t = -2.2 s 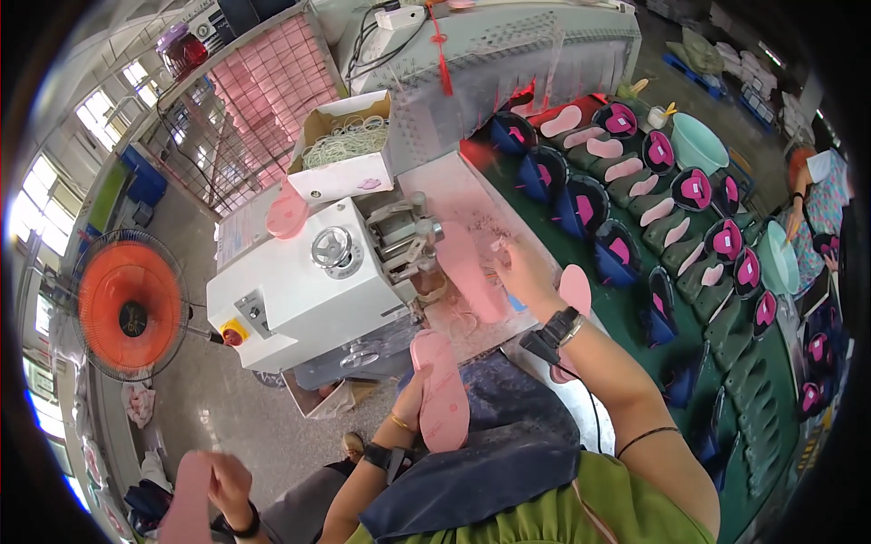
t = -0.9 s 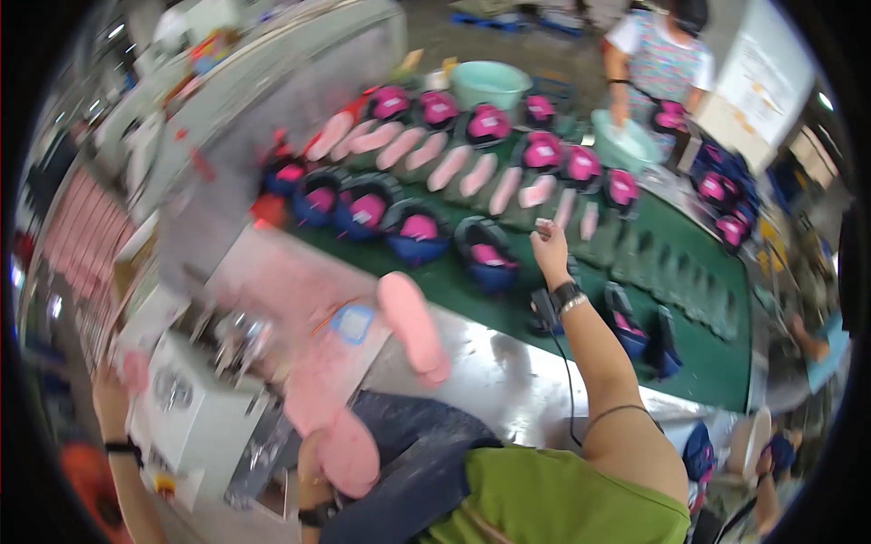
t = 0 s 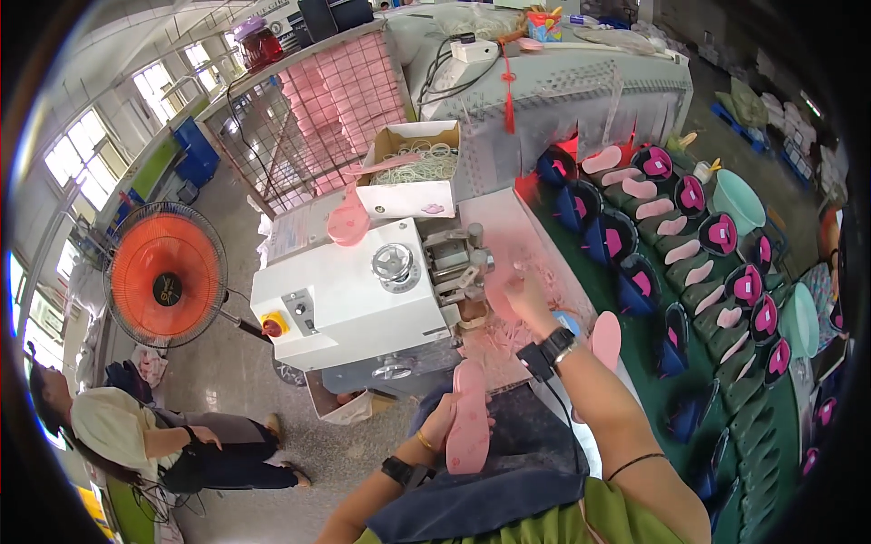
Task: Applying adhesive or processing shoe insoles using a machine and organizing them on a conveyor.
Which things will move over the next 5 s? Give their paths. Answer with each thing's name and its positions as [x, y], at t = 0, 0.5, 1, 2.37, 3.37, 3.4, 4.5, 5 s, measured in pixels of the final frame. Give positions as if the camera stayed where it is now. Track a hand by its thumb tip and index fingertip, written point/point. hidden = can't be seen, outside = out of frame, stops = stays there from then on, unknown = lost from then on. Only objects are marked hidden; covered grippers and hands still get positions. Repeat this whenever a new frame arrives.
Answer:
stack of pink insoles: [468, 418] [467, 419] [450, 413] [463, 427] [459, 425] [459, 423] [479, 402] [461, 421]
pink insole: [505, 283] [499, 283] [644, 275] hidden hidden hidden [738, 385] [738, 385]
pink insole: hidden hidden hidden [501, 309] [567, 234] [583, 237] [753, 400] [753, 400]
pink insole: hidden hidden hidden hidden hidden hidden [527, 421] [510, 305]
left hand: [465, 394]/[490, 400] [461, 393]/[485, 401] [462, 407]/[463, 390] [458, 398]/[484, 408] [458, 404]/[477, 411] [461, 406]/[478, 411] [480, 375]/[490, 374] [452, 390]/[478, 400]
right hand: [504, 284]/[514, 268] [511, 295]/[518, 294] [631, 292]/[630, 291] [506, 293]/[516, 284] [554, 253]/[549, 262] [567, 254]/[561, 264] [511, 385]/[508, 382] [514, 279]/[522, 265]

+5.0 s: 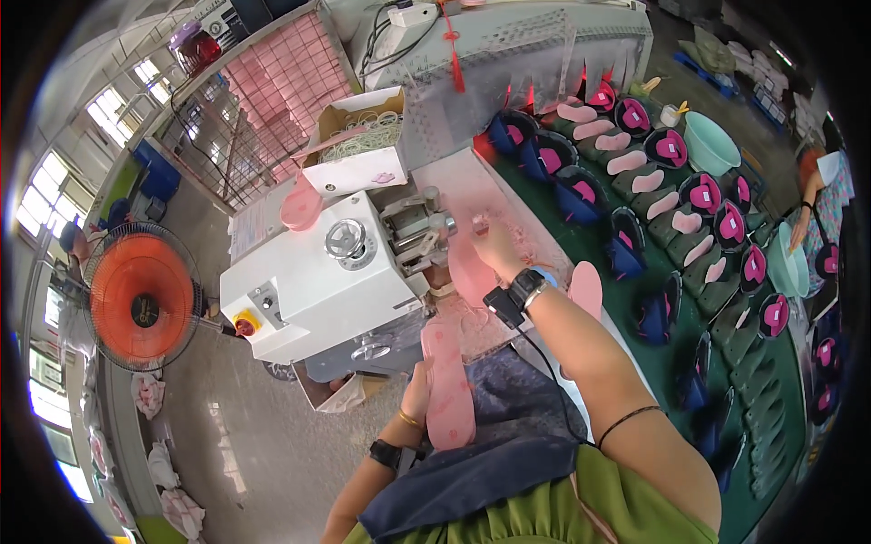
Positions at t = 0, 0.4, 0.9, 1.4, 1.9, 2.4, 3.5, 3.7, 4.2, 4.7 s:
stack of pink insoles: [446, 385] [451, 385] [449, 398] [446, 369] [466, 367] [450, 398] [446, 393] [442, 385] [460, 374] [464, 359]
pink insole: [470, 261] [484, 266] [499, 184] [758, 346] [739, 337] stops
pink insole: hidden hidden hidden hidden hidden [476, 277] [549, 189] [678, 265] [747, 350] [747, 350]
left hand: [429, 355]/[459, 361] [442, 359]/[463, 361] [442, 387]/[459, 383] [443, 363]/[449, 356] [466, 363]/[473, 360] [442, 367]/[471, 377] [442, 389]/[451, 380] [438, 372]/[448, 366] [453, 358]/[466, 356] [449, 333]/[477, 334]
right hand: [468, 235]/[474, 220] [516, 248]/[519, 238] [484, 204]/[487, 209] [736, 362]/[743, 360] [582, 321]/[581, 320] [475, 252]/[485, 244] [536, 220]/[535, 225] [677, 291]/[675, 292] [734, 360]/[743, 352] [489, 347]/[481, 341]

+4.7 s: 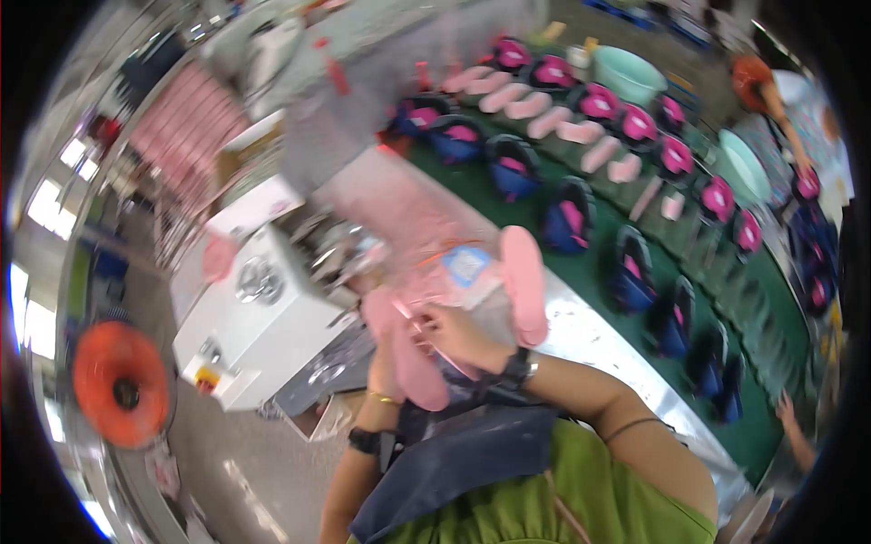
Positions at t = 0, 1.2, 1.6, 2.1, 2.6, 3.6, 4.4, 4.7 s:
stack of pink insoles: [407, 351] [397, 399] [410, 384] [426, 376] [423, 362] [400, 382] [421, 368] [407, 378]
pink insole: [438, 340] [366, 209] [616, 187] [713, 268] stops
pink insole: hidden hidden hidden hidden [413, 341] [434, 286] [400, 296] [404, 308]
left hand: [383, 332]/[411, 323] [369, 378]/[408, 380] [391, 355]/[421, 363] [430, 362]/[437, 358] [404, 335]/[414, 328] [374, 357]/[400, 352] [427, 350]/[425, 343] [416, 367]/[412, 352]
right hand: [421, 333]/[414, 329] [369, 236]/[375, 233] [610, 217]/[608, 216] [688, 268]/[694, 260] [425, 343]/[430, 326] [459, 271]/[461, 254] [438, 285]/[449, 264] [433, 296]/[433, 281]

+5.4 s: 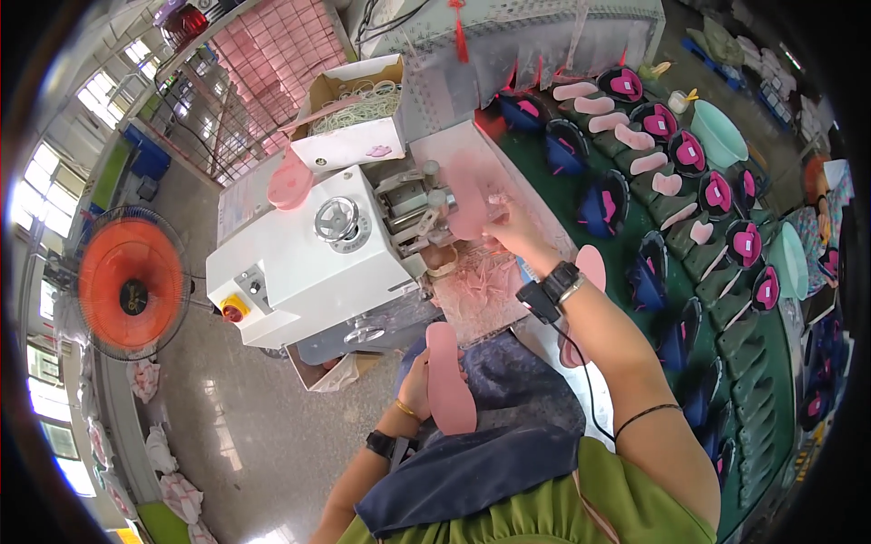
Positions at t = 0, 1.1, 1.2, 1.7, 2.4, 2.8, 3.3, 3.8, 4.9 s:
stack of pink insoles: [448, 379] [455, 369] [455, 369] [450, 369] [467, 348] [427, 371] [391, 338] [403, 340] [474, 364]
pink insole: [467, 197] [746, 319] [752, 351] [748, 359] stops
pink insole: hidden hidden hidden hidden [506, 322] [479, 248] [479, 254] [550, 169] [724, 360]
left hand: [433, 348]/[461, 354] [448, 351]/[462, 354] [447, 346]/[464, 356] [446, 348]/[458, 354] [470, 331]/[476, 323] [393, 331]/[443, 333] [343, 287]/[414, 276] [359, 303]/[413, 291] [480, 343]/[482, 332]
right hand: [487, 225]/[489, 210] [721, 320]/[727, 320] [736, 362]/[741, 360] [733, 376]/[739, 372] [500, 314]/[503, 306] [480, 223]/[486, 209] [504, 215]/[514, 212] [538, 202]/[541, 201] [731, 379]/[738, 376]

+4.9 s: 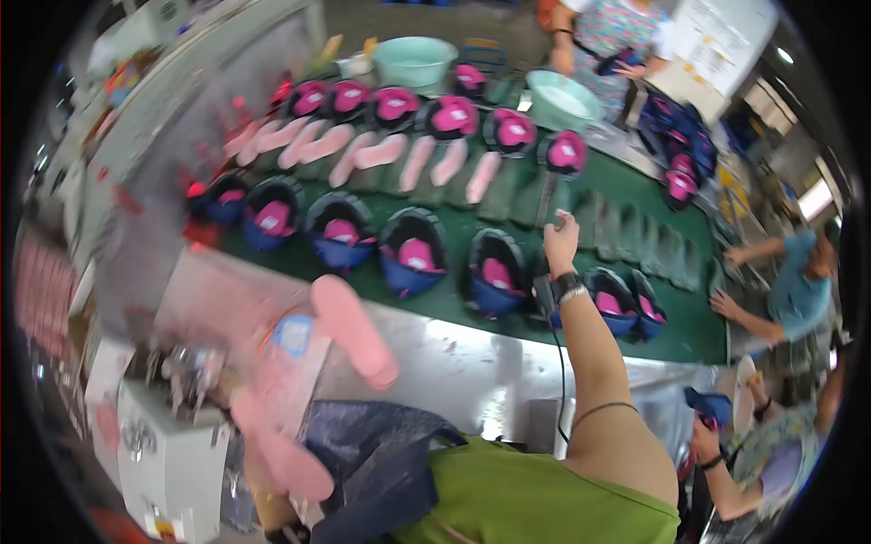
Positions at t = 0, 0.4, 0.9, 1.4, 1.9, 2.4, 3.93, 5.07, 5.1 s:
stack of pink insoles: [354, 330] [354, 330] [354, 330] [354, 330] [354, 330] [360, 333] [293, 472] stops
pink insole: [508, 232] [588, 228] stops
pink insole: hidden [275, 412] [208, 342] [209, 339] [340, 164] [648, 230] hidden hidden hidden
left hand: [264, 434]/[266, 422] [254, 417]/[266, 402] [278, 461]/[294, 449] [291, 460]/[307, 451] [340, 396]/[350, 393] [380, 355]/[347, 348] [276, 444]/[297, 426] [284, 447]/[299, 439] [284, 451]/[300, 442]
right hand: [549, 228]/[555, 219] [278, 404]/[279, 393] [231, 341]/[226, 318] [212, 340]/[224, 337] [369, 190]/[367, 190] [636, 256]/[641, 250] [307, 430]/[319, 419] [299, 418]/[293, 398] [290, 408]/[284, 388]

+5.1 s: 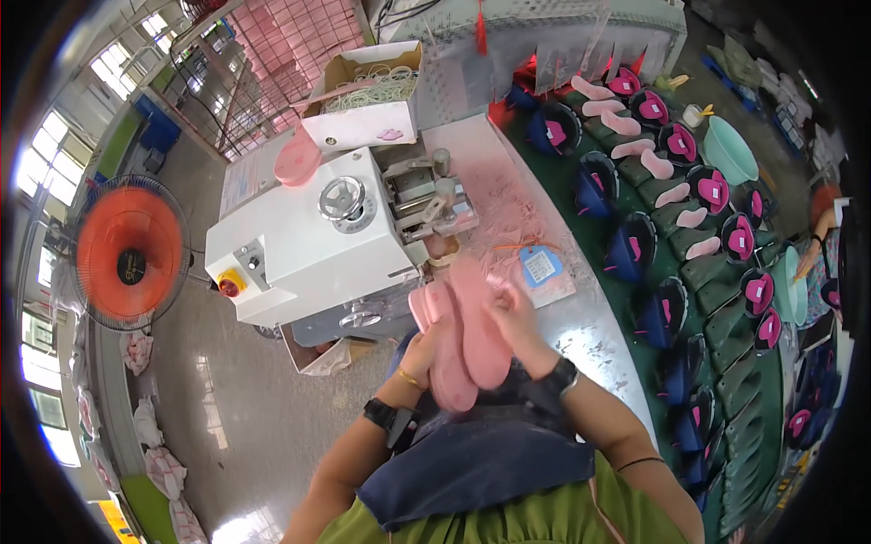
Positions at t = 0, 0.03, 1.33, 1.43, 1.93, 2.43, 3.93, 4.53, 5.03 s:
stack of pink insoles: [442, 345] [441, 349] [459, 370] [466, 370] [476, 363] [446, 363] [466, 378] [485, 368] [429, 392]
pink insole: [479, 321] [485, 309] [568, 170] [631, 196] [725, 269] [702, 212] stops
pink insole: hidden hidden hidden hidden hidden [511, 309] [735, 290] [750, 321] [750, 321]
left hand: [442, 320]/[457, 324] [439, 323]/[455, 327] [426, 344]/[444, 343] [432, 346]/[449, 342] [439, 356]/[452, 345] [437, 345]/[449, 341] [434, 369]/[447, 354] [461, 359]/[468, 351] [425, 369]/[446, 368]
right hand: [483, 310]/[487, 291] [485, 297]/[490, 278] [538, 194]/[537, 195] [605, 219]/[605, 219] [698, 273]/[701, 269] [499, 293]/[502, 288] [702, 297]/[706, 297] [534, 338]/[534, 343] [489, 231]/[501, 225]

